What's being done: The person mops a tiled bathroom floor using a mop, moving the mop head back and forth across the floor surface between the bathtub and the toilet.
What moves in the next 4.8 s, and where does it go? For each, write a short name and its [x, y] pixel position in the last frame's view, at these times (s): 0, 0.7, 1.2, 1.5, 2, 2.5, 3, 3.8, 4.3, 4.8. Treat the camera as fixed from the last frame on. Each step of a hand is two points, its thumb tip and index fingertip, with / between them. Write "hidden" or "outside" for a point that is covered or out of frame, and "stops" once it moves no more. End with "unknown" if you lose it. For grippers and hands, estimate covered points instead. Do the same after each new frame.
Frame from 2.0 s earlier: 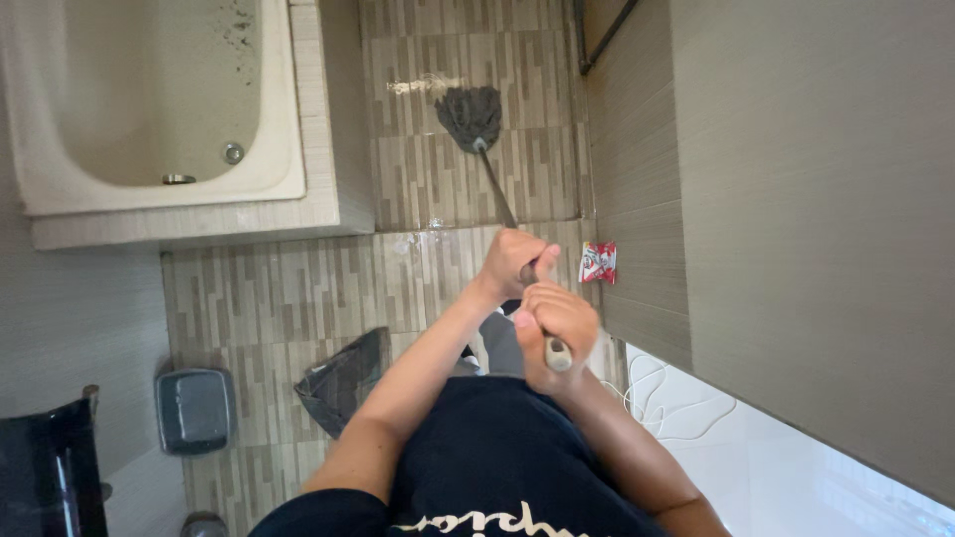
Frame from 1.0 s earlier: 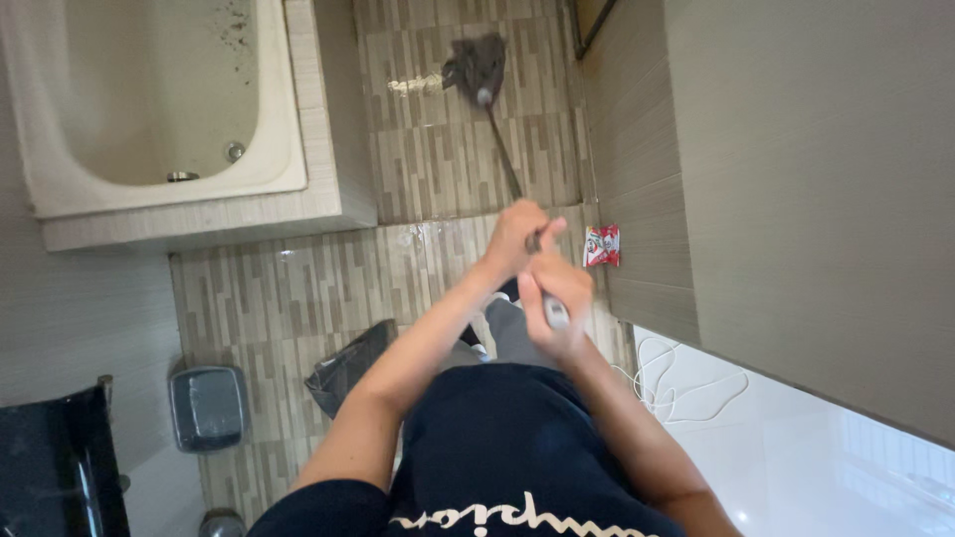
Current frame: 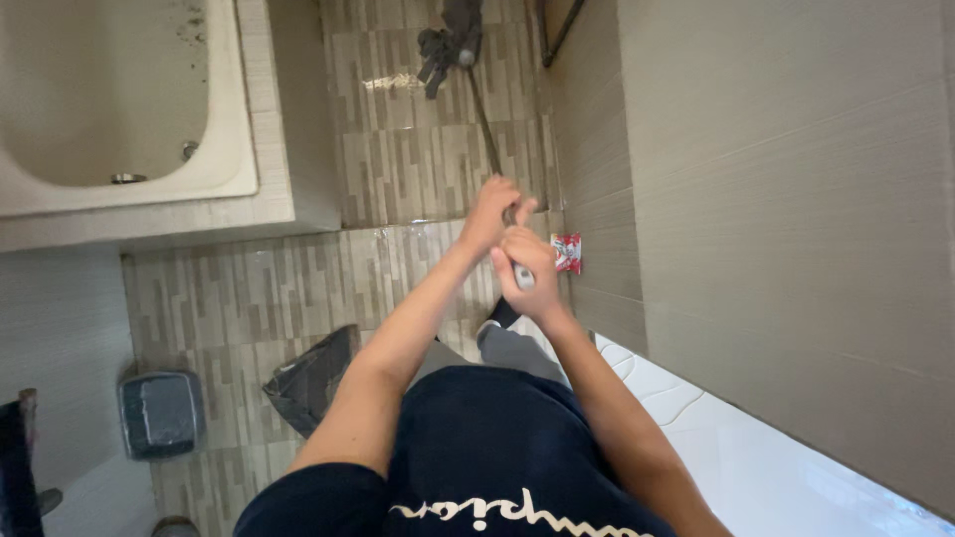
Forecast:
gray mop with long handle: [489, 143] [522, 153] [537, 128] [542, 146] [541, 72] [545, 97] [555, 79] [559, 110] [606, 162] [596, 170]
left hand: [527, 208]/[512, 207] [544, 194]/[533, 200] [558, 191]/[544, 192] [565, 205]/[547, 214] [556, 154]/[547, 141] [567, 191]/[548, 193] [593, 165]/[562, 170] [582, 203]/[557, 202] [646, 228]/[610, 233] [621, 234]/[605, 237]
right hand: [496, 252]/[505, 258] [535, 240]/[538, 247] [543, 226]/[555, 238] [543, 250]/[555, 262] [534, 174]/[542, 176] [551, 197]/[554, 202] [558, 173]/[563, 177] [549, 224]/[557, 234] [624, 241]/[627, 254] [608, 260]/[609, 269]

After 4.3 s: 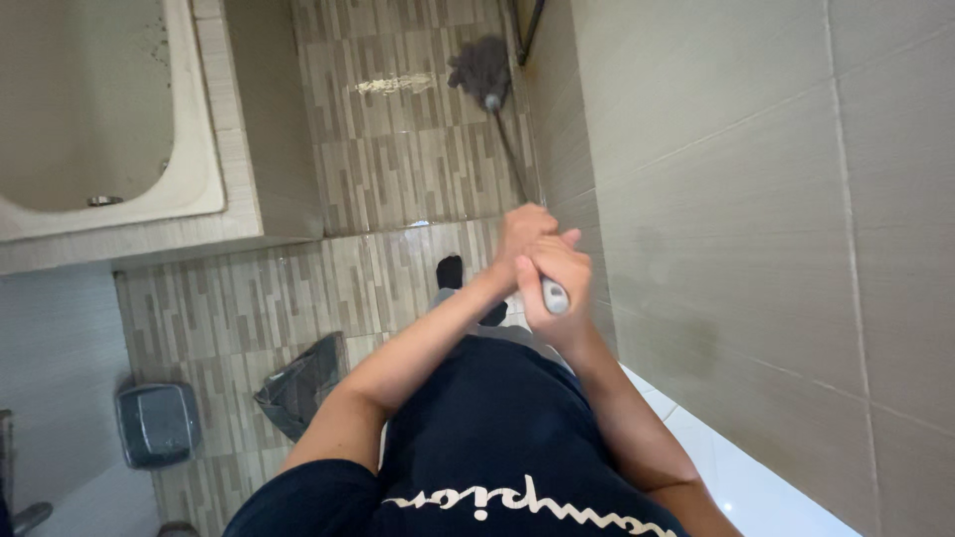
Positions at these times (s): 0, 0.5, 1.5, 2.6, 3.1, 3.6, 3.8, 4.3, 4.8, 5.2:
gray mop with long handle: [516, 176] [522, 181] [523, 328] [537, 452] [547, 348] [603, 472] [622, 515] [558, 377] [593, 497] [539, 412]
left hand: [574, 238]/[539, 244] [561, 242]/[546, 245] [577, 377]/[548, 382] [594, 467]/[565, 477] [574, 377]/[557, 380] [639, 504]/[619, 511] [665, 533]/outside [589, 425]/[572, 430] [634, 501]/[612, 516] [585, 445]/[571, 455]
right hand: [523, 261]/[527, 274] [527, 275]/[529, 284] [535, 449]/[544, 466] outside [552, 455]/[564, 459] outside outside [572, 503]/[583, 502] outside [574, 530]/outside

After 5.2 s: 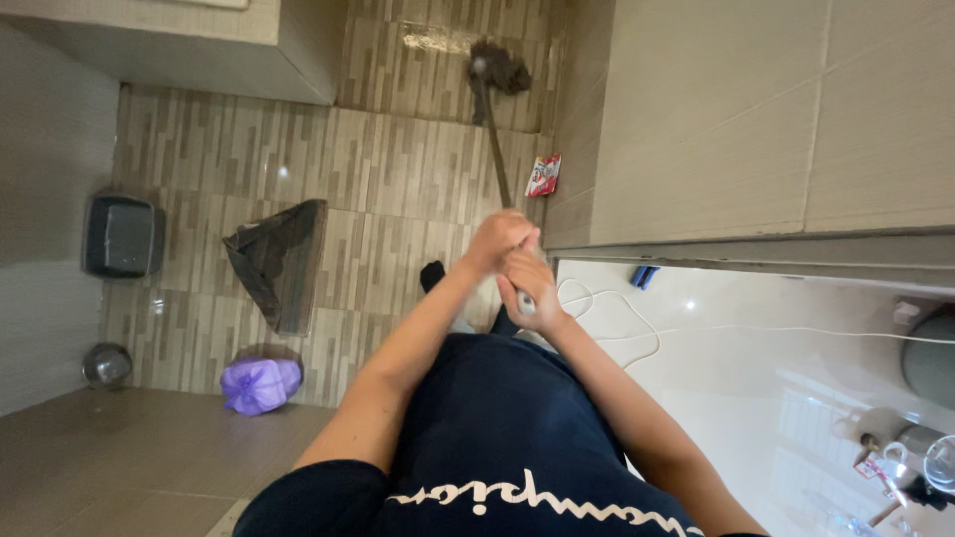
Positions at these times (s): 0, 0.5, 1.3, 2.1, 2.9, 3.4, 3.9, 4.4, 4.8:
gray mop with long handle: [498, 164] [488, 157] [448, 118] [434, 156] [410, 174] [401, 125] [400, 204] [372, 144] [315, 171]
left hand: [535, 237]/[519, 245] [541, 218]/[516, 230] [479, 198]/[468, 195] [486, 225]/[463, 235] [475, 239]/[448, 250] [445, 216]/[438, 214] [464, 259]/[442, 269] [421, 223]/[409, 226] [383, 240]/[357, 248]
right hand: [502, 279]/[510, 290] [492, 260]/[505, 271] [431, 239]/[444, 241] [435, 273]/[453, 281] [410, 281]/[421, 292] [401, 252]/[411, 256] [401, 315]/[421, 326] [374, 259]/[387, 263] [298, 291]/[317, 300]

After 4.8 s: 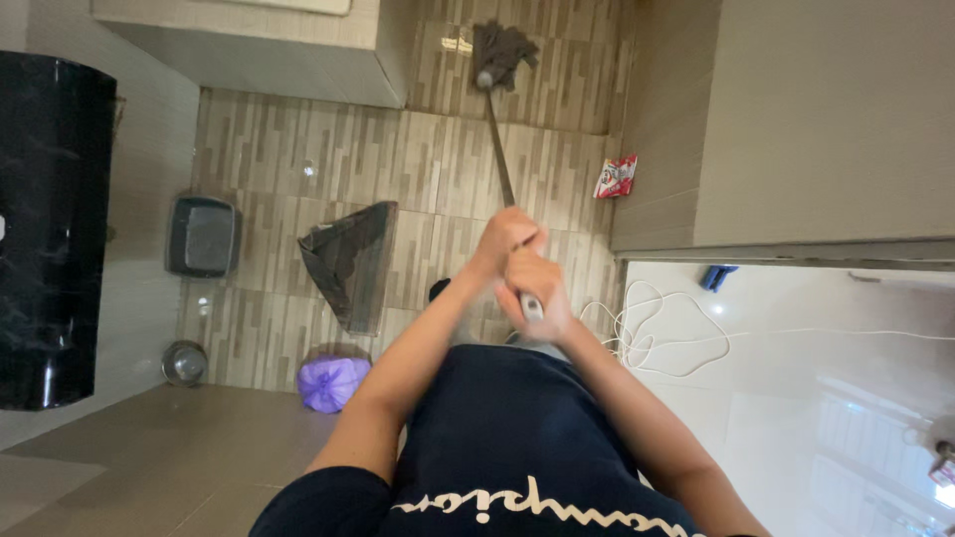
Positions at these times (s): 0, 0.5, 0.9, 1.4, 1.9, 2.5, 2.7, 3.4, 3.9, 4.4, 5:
gray mop with long handle: [503, 170] [463, 150] [447, 145] [420, 144] [424, 130] [450, 127] [449, 116] [415, 119] [370, 132] [346, 95] [326, 161]
left hand: [545, 238]/[519, 246] [492, 233]/[480, 230] [487, 213]/[467, 219] [466, 207]/[447, 217] [463, 209]/[445, 214] [491, 186]/[473, 192] [475, 185]/[475, 173] [455, 194]/[438, 197] [431, 200]/[414, 210] [390, 182]/[379, 179] [385, 230]/[365, 235]
right hand: [499, 287]/[520, 295] [457, 263]/[471, 270] [434, 246]/[449, 256] [413, 244]/[419, 253] [405, 248]/[418, 254] [444, 209]/[451, 221] [430, 219]/[439, 223] [404, 219]/[409, 226] [358, 225]/[369, 239] [325, 201]/[329, 203] [292, 268]/[306, 280]

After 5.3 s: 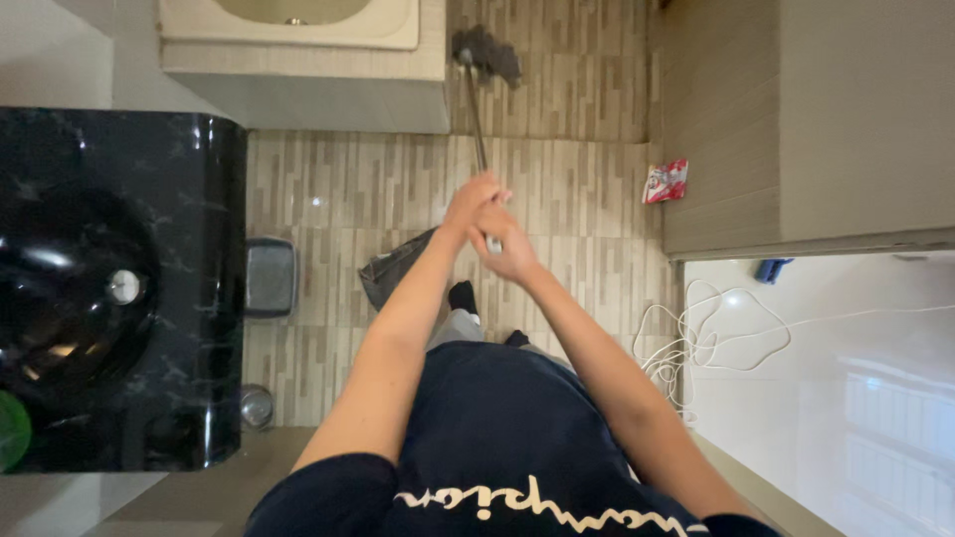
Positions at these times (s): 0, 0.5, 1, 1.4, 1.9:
gray mop with long handle: [479, 140] [496, 205] [477, 136] [481, 115] [491, 61]
left hand: [509, 199]/[493, 202] [538, 278]/[523, 280] [509, 201]/[498, 204] [508, 200]/[502, 189] [525, 163]/[525, 156]
right hand: [471, 233]/[476, 233] [499, 329]/[523, 335] [479, 236]/[490, 243] [478, 217]/[491, 224] [500, 155]/[503, 159]

